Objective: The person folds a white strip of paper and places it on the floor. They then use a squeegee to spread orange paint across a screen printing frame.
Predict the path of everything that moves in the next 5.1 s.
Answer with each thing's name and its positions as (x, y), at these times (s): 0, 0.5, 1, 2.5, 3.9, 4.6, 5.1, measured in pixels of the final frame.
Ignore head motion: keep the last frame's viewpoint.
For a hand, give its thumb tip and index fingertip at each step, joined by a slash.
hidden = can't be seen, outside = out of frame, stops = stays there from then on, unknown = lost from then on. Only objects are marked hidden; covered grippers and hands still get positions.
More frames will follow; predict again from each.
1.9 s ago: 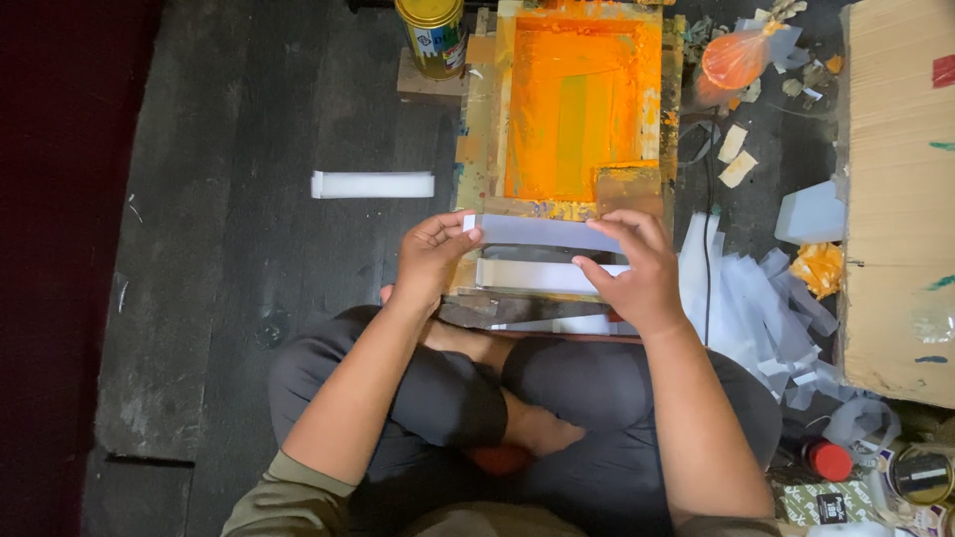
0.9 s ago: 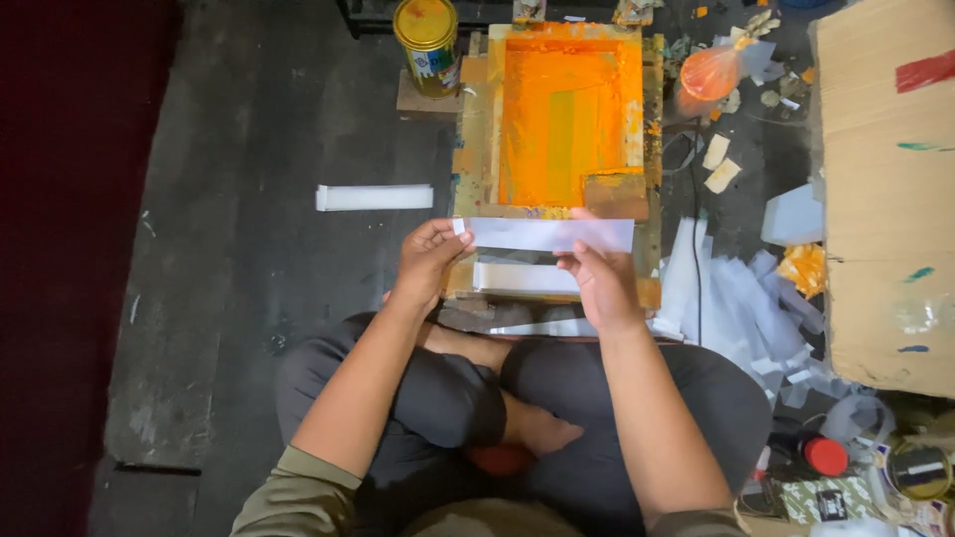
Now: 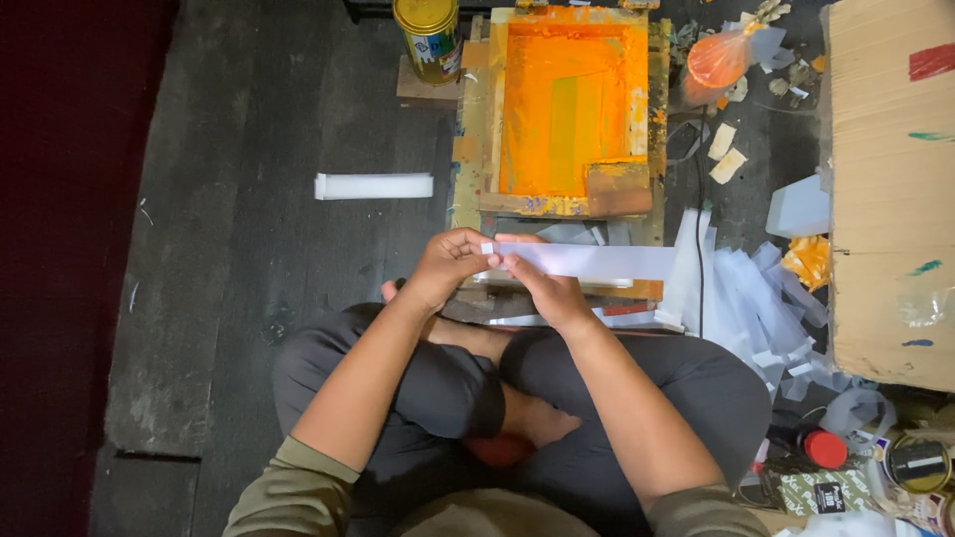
translucent white strip: (577, 261) (569, 250) (548, 237) (500, 211) (426, 243) (459, 230) (497, 216)
left hand: (506, 261)/(501, 245) (495, 250)/(490, 235) (473, 231)/(466, 219) (423, 205)/(416, 197) (505, 259)/(504, 260) (477, 239)/(460, 227) (438, 204)/(442, 210)
right hand: (505, 259)/(498, 239) (523, 251)/(514, 235) (543, 239)/(536, 224) (579, 219)/(572, 205) (509, 261)/(500, 236) (543, 240)/(536, 220) (581, 226)/(576, 208)

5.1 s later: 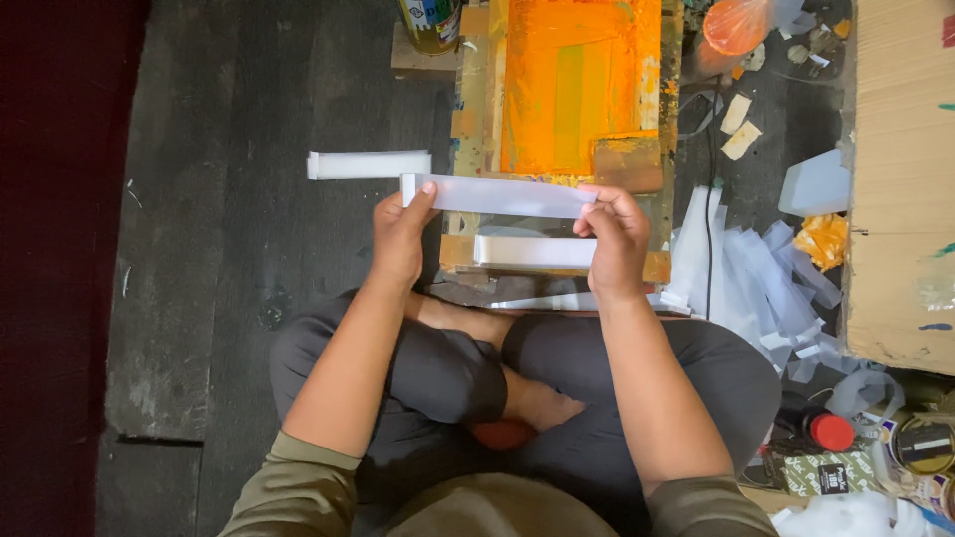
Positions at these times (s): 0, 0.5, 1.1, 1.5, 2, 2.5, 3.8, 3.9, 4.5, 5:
translucent white strip: (498, 197) (504, 195) (507, 187) (509, 186) (518, 184) (517, 188) (529, 192) (534, 195) (581, 227) (590, 234)
left hand: (436, 184)/(440, 190) (431, 183)/(429, 181) (427, 187)/(425, 180) (429, 187)/(428, 182) (431, 199)/(431, 172) (435, 189)/(428, 172) (441, 196)/(435, 179) (447, 198)/(441, 182) (489, 230)/(490, 206) (504, 250)/(511, 219)
right hand: (587, 206)/(582, 188) (594, 205)/(589, 188) (593, 202)/(590, 189) (597, 201)/(593, 187) (606, 209)/(597, 186) (589, 196)/(594, 185) (584, 201)/(577, 197) (580, 206)/(574, 198) (546, 222)/(541, 193) (532, 233)/(525, 206)

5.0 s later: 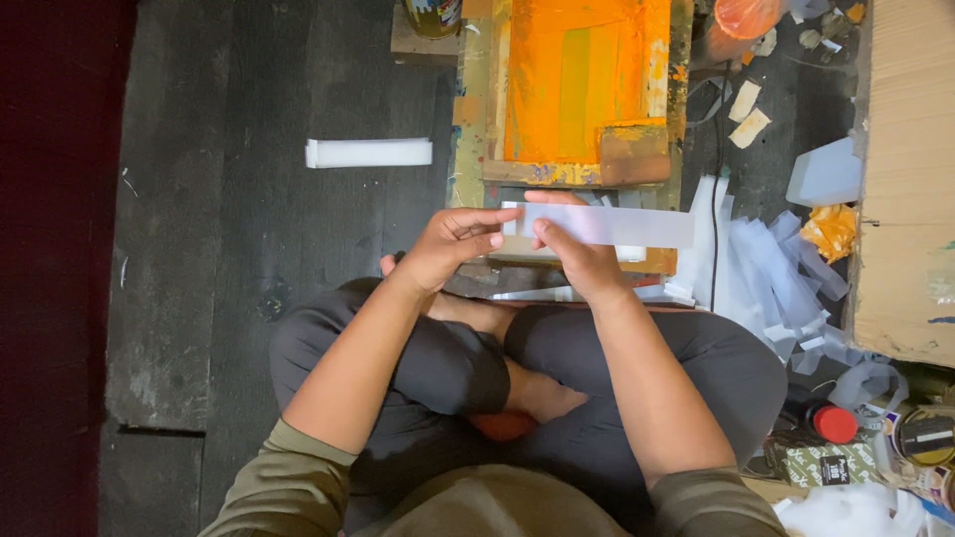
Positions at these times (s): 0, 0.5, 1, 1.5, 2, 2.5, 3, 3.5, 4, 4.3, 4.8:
translucent white strip: (597, 225) (593, 231) (592, 227) (583, 225) (559, 220) (530, 206) (507, 193) (494, 185) stops
left hand: (509, 241)/(515, 209) (516, 253)/(525, 221) (507, 241)/(517, 218) (490, 216)/(494, 205) (471, 192)/(466, 195) (456, 182)/(446, 176) (429, 172)/(421, 165) (415, 167)/(400, 159) (414, 167)/(389, 152) (415, 167)/(388, 147) (399, 166)/(394, 136)
right hand: (537, 224)/(530, 196) (528, 233)/(521, 205) (534, 228)/(528, 204) (541, 223)/(534, 197) (545, 219)/(540, 194) (549, 213)/(546, 190) (565, 204)/(560, 184) (577, 196)/(569, 179) (577, 195)/(570, 180) (579, 192)/(572, 180) (587, 190)/(582, 177)

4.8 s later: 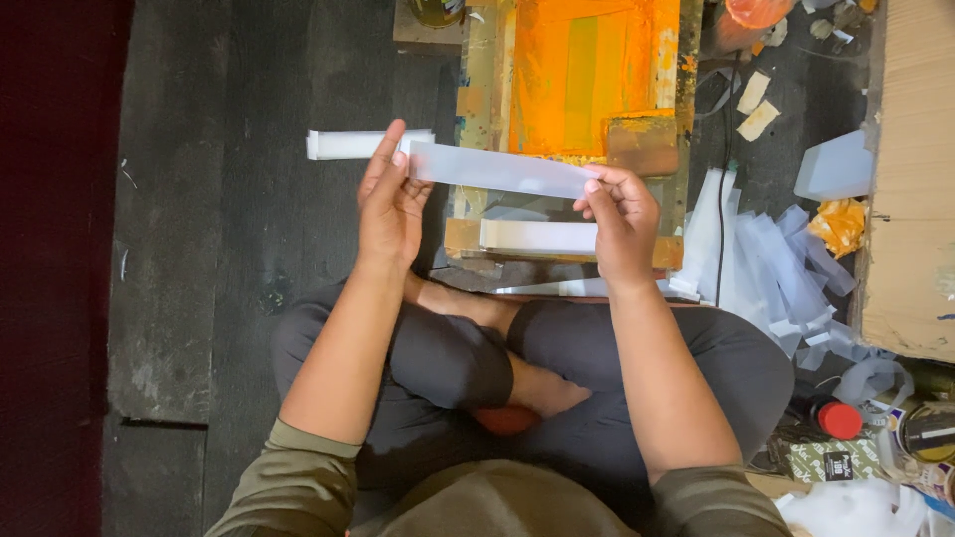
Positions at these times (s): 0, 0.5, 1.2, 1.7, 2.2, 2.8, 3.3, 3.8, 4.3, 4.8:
translucent white strip: (501, 172) (454, 192) (454, 222) (457, 205) (490, 184) (511, 178) (517, 176) (585, 167) (556, 195) (556, 236)
left hand: (402, 157)/(397, 127) (492, 199)/(508, 175) (512, 223)/(516, 230) (488, 202)/(477, 198) (455, 156)/(431, 160) (435, 164)/(435, 151) (439, 161)/(442, 149) (498, 208)/(501, 179) (539, 268)/(546, 245) (537, 291)/(549, 265)
right hand: (593, 183)/(588, 169) (546, 207)/(543, 190) (516, 231)/(511, 206) (550, 209)/(546, 186) (585, 193)/(583, 175) (606, 185)/(603, 169) (569, 194)/(576, 187) (622, 154)/(632, 154) (612, 134)/(593, 116) (630, 184)/(636, 105)

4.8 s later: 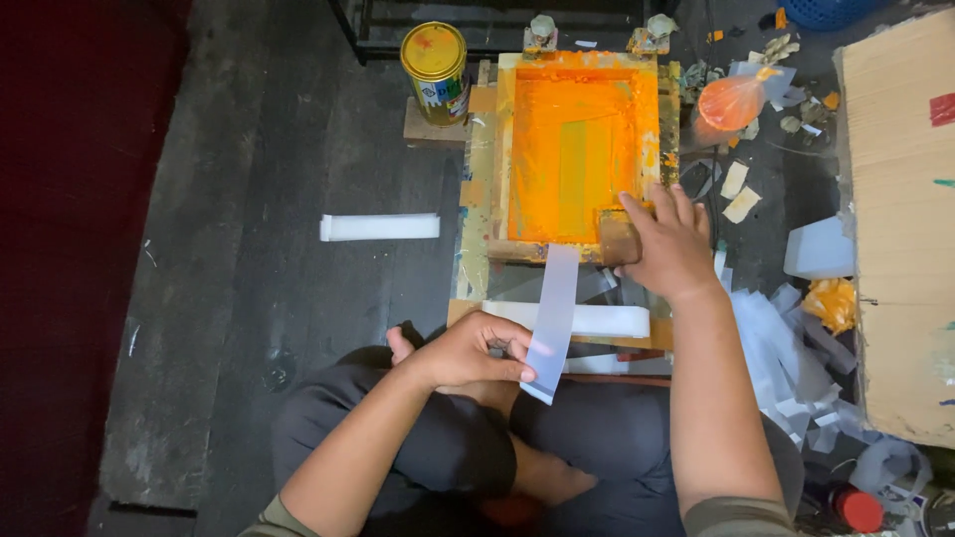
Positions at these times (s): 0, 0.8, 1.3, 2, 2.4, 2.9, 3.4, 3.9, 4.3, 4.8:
translucent white strip: (554, 322) (566, 296) (562, 220) (554, 216) (568, 217) (570, 220) (566, 264) stops
wooden squeegee: (624, 236) (677, 186) (711, 145) (706, 148) (708, 149) (705, 153) (655, 230) (641, 255) (629, 262) (592, 183)
orange-stained screen printing frame: (576, 157) (586, 128) (597, 113) (594, 115) (597, 116) (595, 116) (580, 152) stops
left hand: (535, 379)/(547, 353) (557, 342)/(568, 316) (558, 275)/(541, 231) (587, 315)/(566, 265) (589, 320)/(566, 268) (589, 317)/(568, 266) (512, 308)/(507, 267) (493, 301)/(481, 265) (502, 304)/(486, 267) (515, 265)/(498, 226)
right hand: (623, 269)/(623, 198) (649, 211)/(655, 182) (664, 182)/(672, 152) (667, 186)/(674, 154) (668, 184)/(675, 155) (663, 190)/(673, 161) (633, 258)/(629, 200) (618, 268)/(617, 209) (619, 265)/(611, 221) (611, 193)/(590, 176)

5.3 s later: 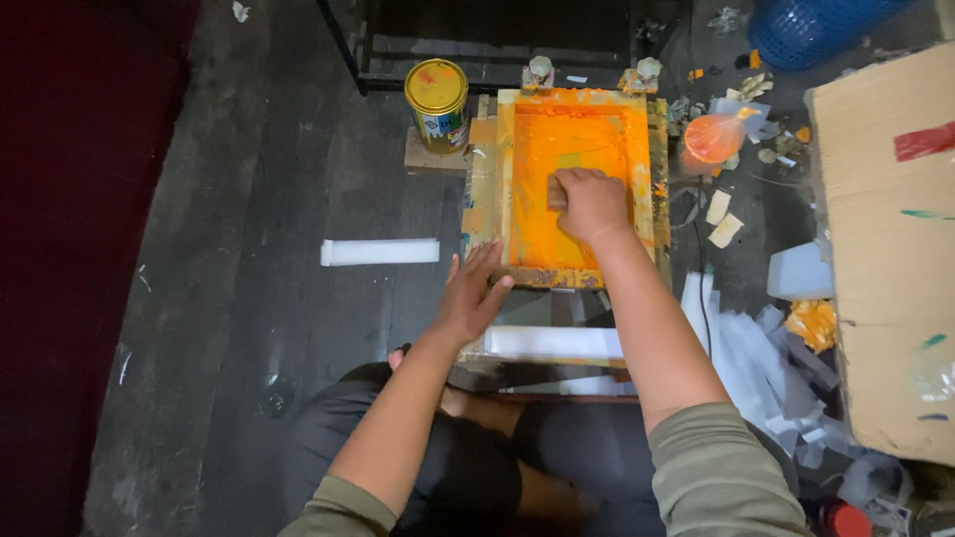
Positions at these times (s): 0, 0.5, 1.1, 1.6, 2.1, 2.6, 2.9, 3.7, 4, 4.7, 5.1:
wooden squeegee: (563, 192) (559, 259) (558, 267) (572, 200) (563, 187) (563, 259) (562, 263) (564, 265) (562, 265) (552, 195) (554, 202)
left hand: (513, 276)/(499, 241) (510, 306)/(500, 276) (513, 314)/(498, 277) (509, 267)/(503, 236) (496, 249)/(498, 236) (508, 290)/(501, 263) (507, 297)/(500, 268) (510, 269)/(503, 247) (508, 261)/(504, 237) (512, 259)/(505, 227) (512, 258)/(504, 228)
right hand: (568, 213)/(557, 176) (568, 273)/(555, 254) (565, 284)/(556, 260) (580, 210)/(568, 202) (571, 202)/(562, 170) (573, 278)/(559, 248) (573, 284)/(559, 244) (575, 289)/(560, 246) (577, 289)/(558, 248) (566, 210)/(553, 205) (568, 220)/(554, 183)

